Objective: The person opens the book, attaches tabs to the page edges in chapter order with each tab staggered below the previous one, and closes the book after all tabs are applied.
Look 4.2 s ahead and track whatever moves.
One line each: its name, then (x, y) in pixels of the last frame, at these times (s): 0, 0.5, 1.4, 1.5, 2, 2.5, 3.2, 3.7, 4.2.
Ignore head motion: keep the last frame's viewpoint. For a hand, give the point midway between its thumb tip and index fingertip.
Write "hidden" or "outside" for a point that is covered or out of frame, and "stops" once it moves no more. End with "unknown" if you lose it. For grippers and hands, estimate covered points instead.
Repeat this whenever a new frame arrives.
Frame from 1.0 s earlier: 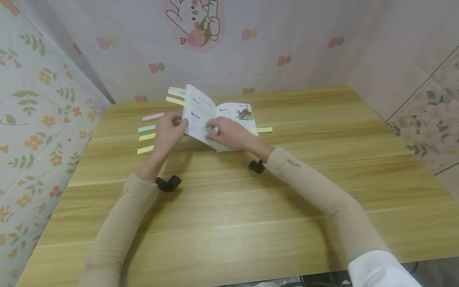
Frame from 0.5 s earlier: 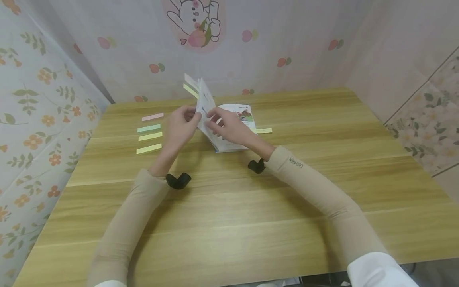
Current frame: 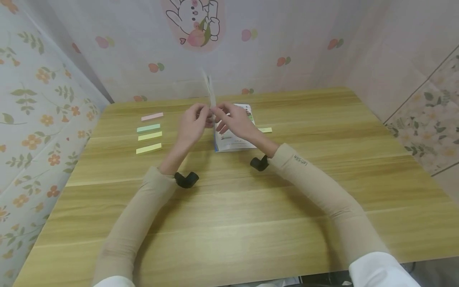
left hand: (212, 107) (223, 117) (231, 129) (231, 130) (231, 135) (232, 138) (232, 142) (229, 146) (226, 143)
right hand: (214, 110) (226, 108) (249, 119) (251, 121) (257, 133) (258, 140) (252, 141) (247, 142) (243, 137)

